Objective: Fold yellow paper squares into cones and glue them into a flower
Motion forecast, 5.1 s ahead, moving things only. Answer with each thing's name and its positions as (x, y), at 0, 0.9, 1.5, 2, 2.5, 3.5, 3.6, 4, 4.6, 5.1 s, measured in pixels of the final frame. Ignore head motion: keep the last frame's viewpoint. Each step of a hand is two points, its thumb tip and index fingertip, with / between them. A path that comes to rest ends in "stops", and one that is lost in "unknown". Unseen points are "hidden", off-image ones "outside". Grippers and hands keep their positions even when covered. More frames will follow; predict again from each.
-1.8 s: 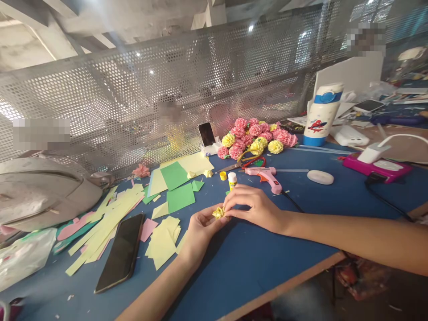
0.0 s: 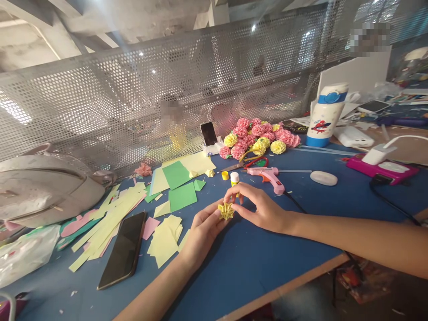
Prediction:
yellow paper flower: (226, 211) (222, 209) (223, 213) (224, 216) (225, 217) (225, 222) (227, 222) stops
left hand: (223, 209)/(231, 198) (222, 209)/(217, 192) (220, 205)/(230, 206) (223, 208)/(234, 211) (224, 207)/(234, 210) (227, 210)/(237, 223) (226, 210)/(237, 221) (226, 209)/(236, 219) stops
right hand: (233, 206)/(228, 201) (230, 211)/(227, 204) (232, 214)/(228, 213) (232, 218)/(231, 219) (232, 220)/(226, 214) (234, 227)/(231, 224) (234, 228)/(228, 220) stops

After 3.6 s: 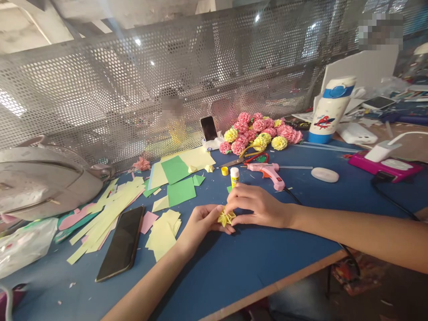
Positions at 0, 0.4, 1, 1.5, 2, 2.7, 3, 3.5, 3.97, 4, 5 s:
yellow paper flower: (226, 218) (227, 217) (227, 216) (227, 215) (226, 215) (226, 215) (225, 216) (224, 217) (224, 216) (224, 216) (224, 202)
left hand: (226, 205)/(236, 217) (225, 204)/(235, 215) (225, 205)/(235, 213) (225, 205)/(235, 212) (226, 205)/(236, 212) (223, 204)/(234, 212) (225, 204)/(236, 216) (226, 204)/(237, 217) (226, 204)/(237, 216) (226, 204)/(237, 215) (226, 209)/(228, 194)
right hand: (233, 223)/(227, 215) (232, 221)/(227, 213) (231, 224)/(228, 215) (230, 223)/(229, 216) (229, 223)/(230, 216) (232, 225)/(229, 214) (232, 220)/(230, 216) (232, 221)/(233, 221) (233, 220)/(233, 220) (233, 220)/(233, 220) (233, 207)/(227, 195)

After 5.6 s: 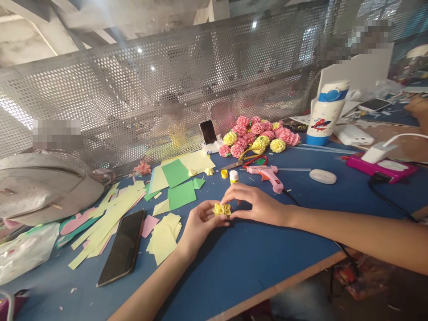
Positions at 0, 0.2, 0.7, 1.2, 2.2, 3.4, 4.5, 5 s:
yellow paper flower: (222, 210) (223, 210) (227, 216) (229, 219) (227, 214) (211, 204) (207, 195) (207, 196)
left hand: (229, 214)/(224, 207) (230, 215)/(225, 207) (235, 221)/(233, 215) (236, 226)/(237, 216) (220, 204)/(233, 206) (201, 191)/(216, 191) (198, 209)/(209, 186) (206, 202)/(211, 192)
right hand: (231, 215)/(223, 206) (231, 217)/(223, 207) (232, 210)/(231, 211) (232, 214)/(232, 213) (235, 207)/(237, 212) (235, 207)/(228, 211) unknown

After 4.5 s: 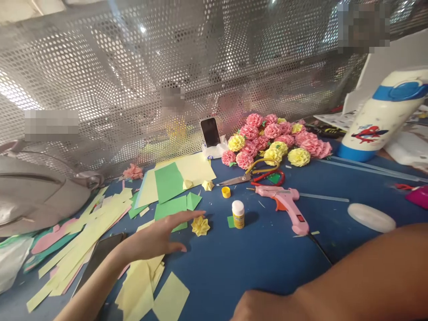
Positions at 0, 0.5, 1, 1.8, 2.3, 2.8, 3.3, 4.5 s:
yellow paper flower: (201, 226) (201, 227) (198, 224) (211, 266) (209, 264) (210, 269) (208, 280) (209, 303)
left hand: (187, 245)/(204, 213) (199, 236)/(207, 221) (197, 221)/(202, 214) (209, 274)/(209, 248) (205, 272)/(205, 236) (199, 270)/(203, 226) (216, 290)/(208, 232) (216, 294)/(213, 288)

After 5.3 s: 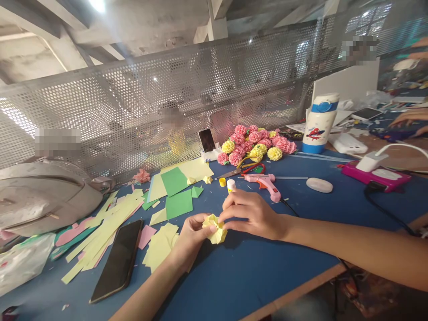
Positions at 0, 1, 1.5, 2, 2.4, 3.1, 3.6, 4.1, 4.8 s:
yellow paper flower: (215, 228) (216, 231) (214, 225) (212, 221) (212, 223) (219, 227) (218, 223) (222, 226) (223, 227)
left hand: (218, 227)/(218, 228) (222, 230)/(222, 231) (216, 222)/(215, 226) (214, 222)/(212, 220) (210, 224)/(215, 225) (214, 228)/(218, 229) (217, 226)/(216, 224) (217, 227)/(218, 230) (218, 230)/(221, 232)
right hand: (225, 225)/(220, 220) (221, 232)/(222, 228) (222, 222)/(222, 220) (222, 220)/(222, 218) (224, 225)/(218, 220) (228, 227)/(219, 225) (225, 224)/(220, 222) (226, 229)/(221, 227) (222, 236)/(220, 228)

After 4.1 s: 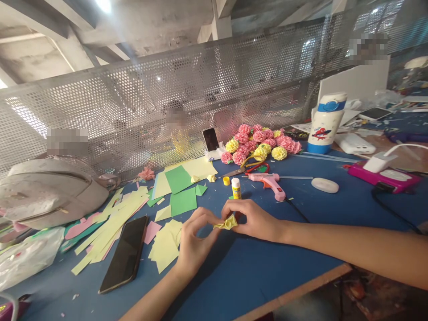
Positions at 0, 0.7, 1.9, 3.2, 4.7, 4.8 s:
left hand: (222, 223)/(223, 227) (223, 226)/(226, 228) (216, 218)/(215, 213) (223, 223)/(221, 216) stops
right hand: (231, 227)/(226, 224) (227, 232)/(225, 225) (227, 221)/(225, 211) (225, 217)/(230, 216) (227, 218)/(226, 217) (227, 219)/(226, 218)

